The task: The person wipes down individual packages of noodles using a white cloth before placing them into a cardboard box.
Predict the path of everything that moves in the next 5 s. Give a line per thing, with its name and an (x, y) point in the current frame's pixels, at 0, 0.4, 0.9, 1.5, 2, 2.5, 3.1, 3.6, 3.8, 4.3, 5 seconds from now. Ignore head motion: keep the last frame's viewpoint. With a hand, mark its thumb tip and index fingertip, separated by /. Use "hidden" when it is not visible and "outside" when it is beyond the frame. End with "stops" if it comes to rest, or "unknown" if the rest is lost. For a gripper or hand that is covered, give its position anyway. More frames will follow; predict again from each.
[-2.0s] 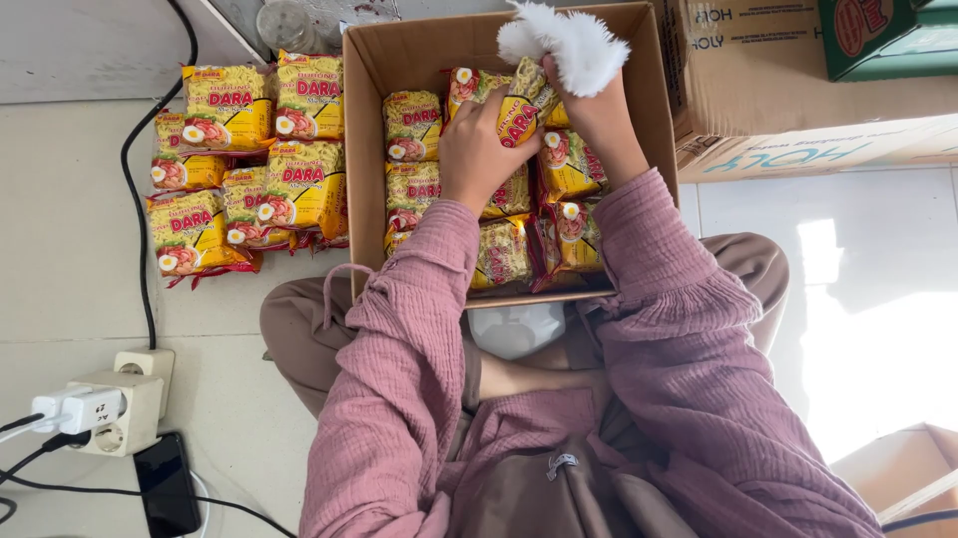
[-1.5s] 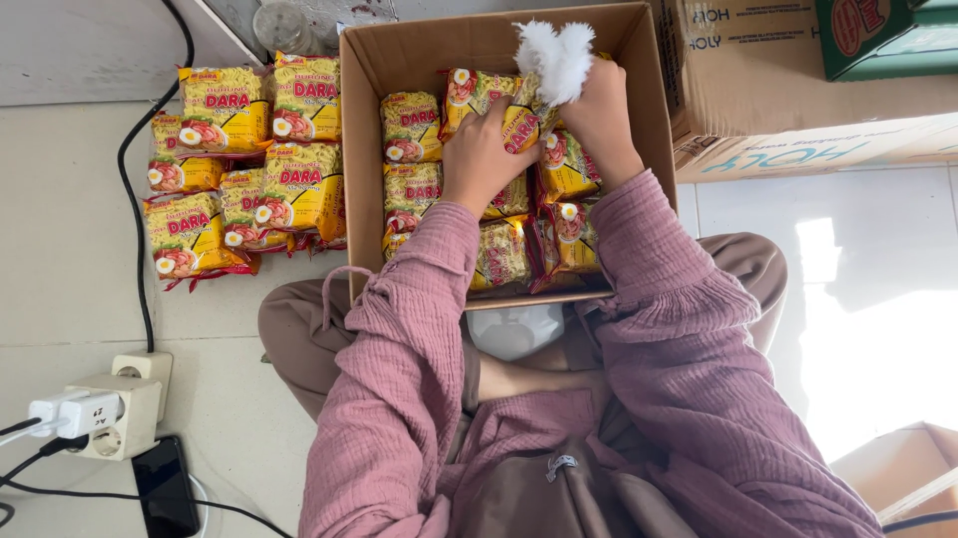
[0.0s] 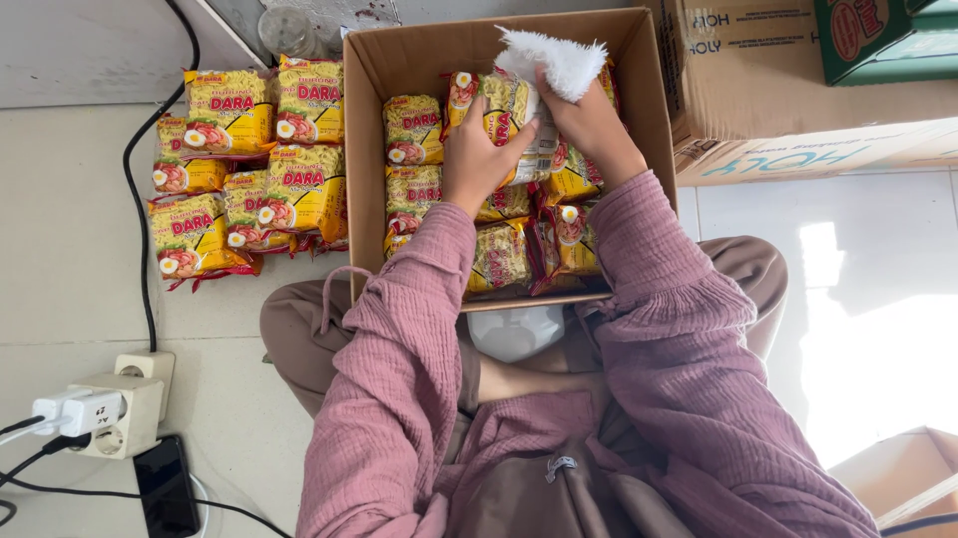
yellow noodle packet: (516, 127) (518, 117) (524, 113) (499, 105) (494, 99) (454, 102) (515, 126) (471, 102) (513, 123) (438, 102) (498, 112)
fluffy white cloth: (554, 61) (584, 40) (586, 40) (566, 48) (547, 61) (508, 90) (536, 58) (518, 88) (545, 70) (508, 91) (538, 71)
left hand: (535, 123)/(480, 94) (510, 103)/(505, 85) (466, 91)/(501, 83) (446, 88)/(507, 80) (465, 86)/(500, 70) (425, 97)/(430, 88) (505, 104)/(487, 74) (450, 93)/(435, 75) (498, 102)/(486, 76) (406, 110)/(422, 88) (471, 96)/(484, 80)
right hand: (535, 69)/(525, 66) (565, 41)/(560, 33) (564, 49)/(560, 38) (548, 66)/(551, 34) (537, 82)/(507, 82) (507, 124)/(491, 84) (567, 68)/(539, 63) (525, 90)/(486, 149) (543, 64)/(483, 84) (499, 103)/(487, 94) (523, 75)/(491, 83)

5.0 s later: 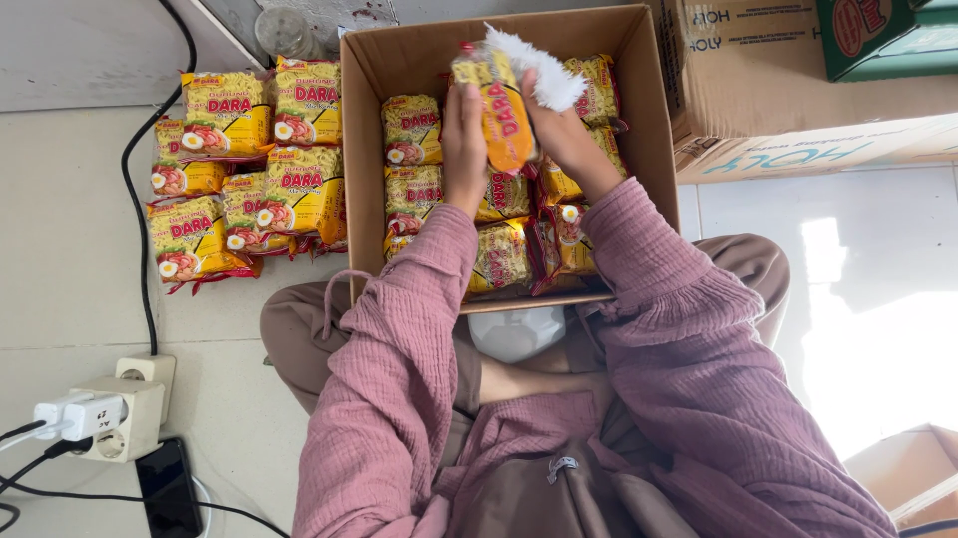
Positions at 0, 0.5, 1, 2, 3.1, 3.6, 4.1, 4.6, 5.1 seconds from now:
yellow noodle packet: (498, 109) (491, 106) (522, 135) (468, 120) (449, 97) (482, 91) (520, 107) (511, 101) (521, 107)
fluffy white cloth: (539, 67) (526, 61) (544, 62) (503, 89) (520, 90) (550, 58) (573, 81) (569, 58) (570, 57)
left hand: (471, 93)/(483, 77) (465, 91)/(472, 79) (511, 105)/(511, 88) (421, 102)/(446, 91) (462, 88)/(417, 91) (526, 105)/(418, 65) (562, 155)/(472, 71) (560, 154)/(465, 59) (551, 148)/(481, 62)
right hand: (524, 71)/(491, 80) (546, 70)/(483, 136) (565, 54)/(513, 82) (506, 102)/(489, 107) (526, 66)/(495, 134) (591, 28)/(530, 33) (554, 52)/(485, 73) (535, 60)/(527, 69) (533, 63)/(538, 53)

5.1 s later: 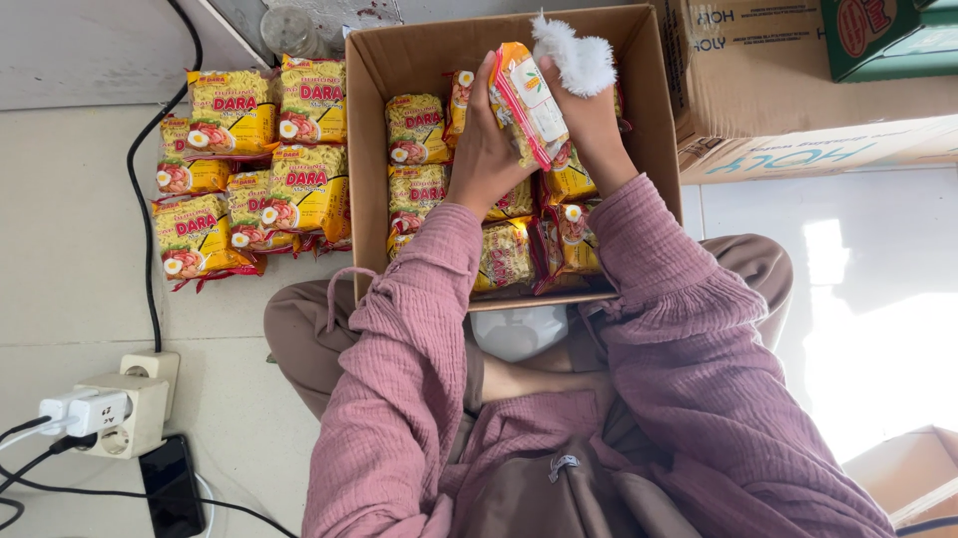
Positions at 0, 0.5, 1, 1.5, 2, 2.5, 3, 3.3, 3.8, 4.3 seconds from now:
yellow noodle packet: (527, 106) (531, 113) (533, 114) (486, 86) (434, 72) (454, 75) (438, 75) (479, 90) (500, 93) (518, 117)
fluffy white cloth: (576, 57) (577, 68) (580, 59) (554, 81) (537, 90) (545, 92) (549, 92) (589, 56) (551, 69) (555, 69)
left hand: (556, 148)/(487, 61) (564, 161)/(493, 66) (566, 165)/(496, 69) (542, 122)/(437, 58) (510, 92)/(379, 62) (525, 108)/(398, 63) (507, 93)/(375, 68) (542, 121)/(426, 63) (532, 123)/(451, 57) (560, 167)/(478, 76)
right hand: (539, 62)/(544, 52) (538, 65)/(524, 78) (541, 67)/(543, 59) (525, 79)/(512, 89) (512, 103)/(510, 88) (517, 110)/(530, 97) (512, 91)/(524, 81) (593, 33)/(590, 19) (552, 62)/(512, 86) (551, 53)/(514, 110)

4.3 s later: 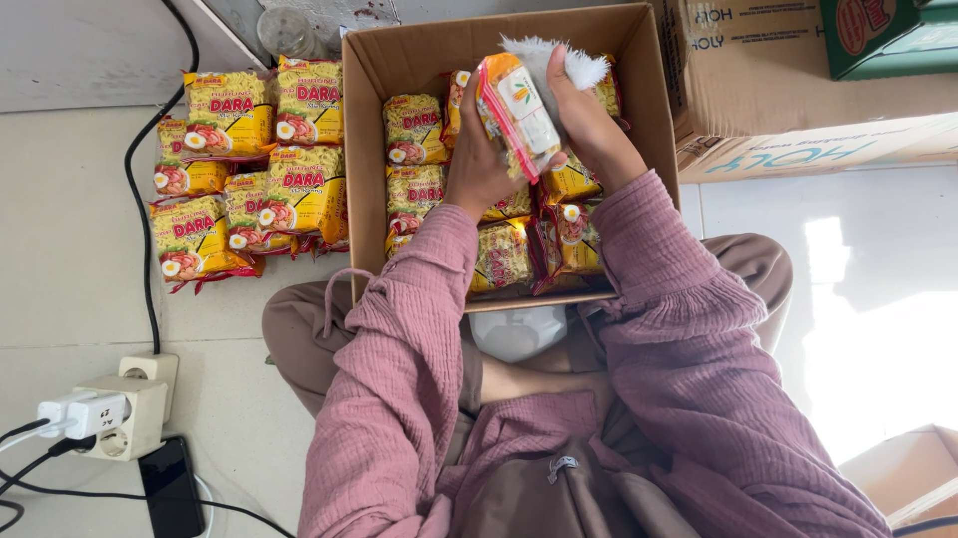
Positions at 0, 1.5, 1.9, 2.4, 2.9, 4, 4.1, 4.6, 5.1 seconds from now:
yellow noodle packet: (518, 115) (494, 92) (491, 92) (503, 92) (498, 91) (524, 115) (522, 116) (530, 108) (509, 102)
fluffy white cloth: (554, 67) (540, 57) (564, 74) (562, 70) (537, 49) (578, 63) (576, 64) (566, 63) (532, 46)
left hand: (560, 164)/(477, 74) (545, 121)/(451, 60) (543, 128)/(445, 63) (551, 127)/(461, 55) (544, 126)/(455, 57) (562, 161)/(488, 68) (559, 163)/(485, 71) (565, 157)/(494, 63) (543, 138)/(474, 63)
right hand: (550, 51)/(513, 108) (565, 42)/(545, 109) (526, 74)/(509, 88) (521, 84)/(520, 86) (576, 45)/(522, 46) (533, 64)/(528, 73) (535, 68)/(531, 77) (524, 80)/(516, 71) (564, 52)/(522, 43)

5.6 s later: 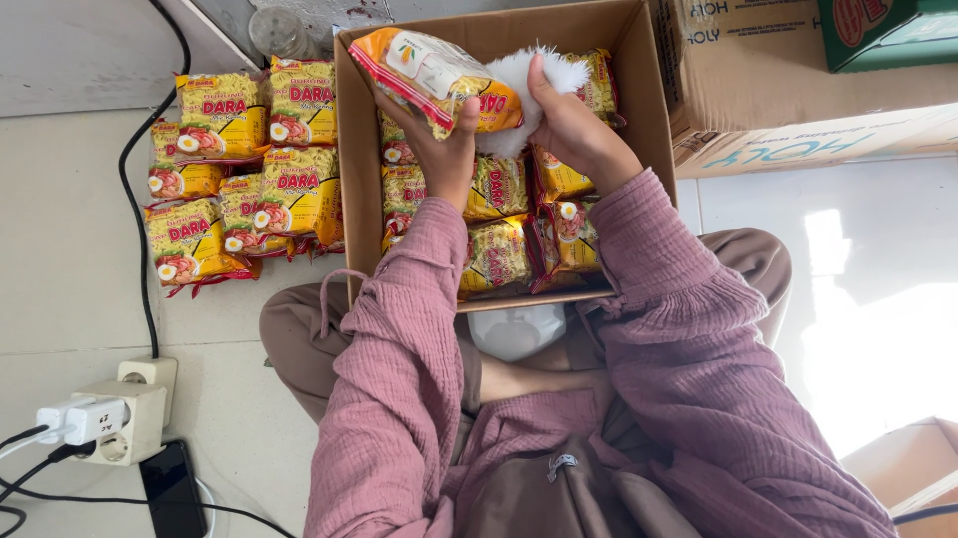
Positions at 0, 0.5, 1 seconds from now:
yellow noodle packet: (436, 82) (447, 81) (489, 89)
fluffy white cloth: (528, 90) (549, 82) (545, 69)
left hand: (469, 109)/(371, 92) (503, 108)/(392, 65) (540, 126)/(434, 53)
right hand: (535, 59)/(485, 84) (513, 77)/(513, 78) (522, 66)/(506, 104)

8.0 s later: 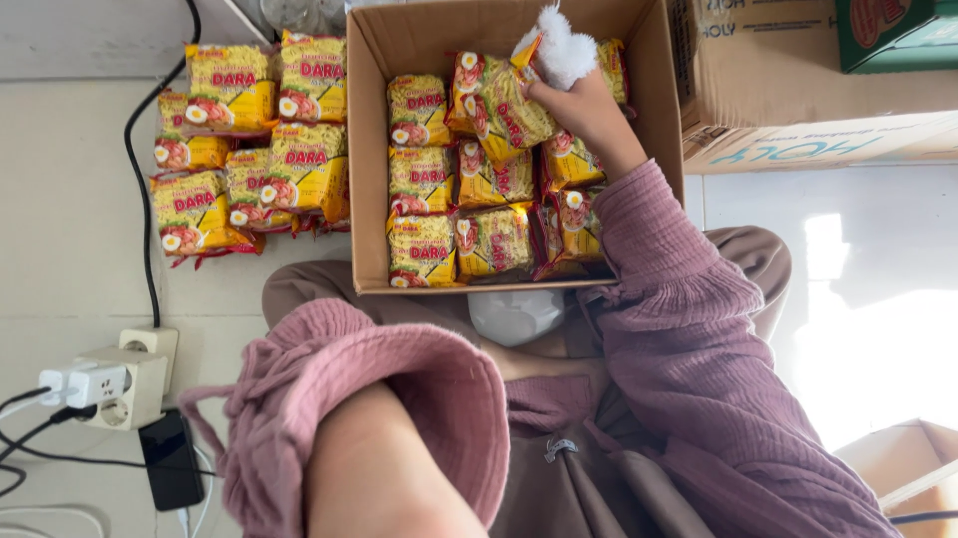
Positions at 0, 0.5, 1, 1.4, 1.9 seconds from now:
yellow noodle packet: (509, 108) (516, 106) (551, 77) (520, 86) (546, 99)
fluffy white cloth: (561, 48) (570, 47) (631, 36) (602, 40) (595, 49)
right hand: (522, 85)/(534, 51) (535, 86)/(562, 83) (586, 60)/(584, 57) (557, 61)/(557, 65) (579, 55)/(590, 42)

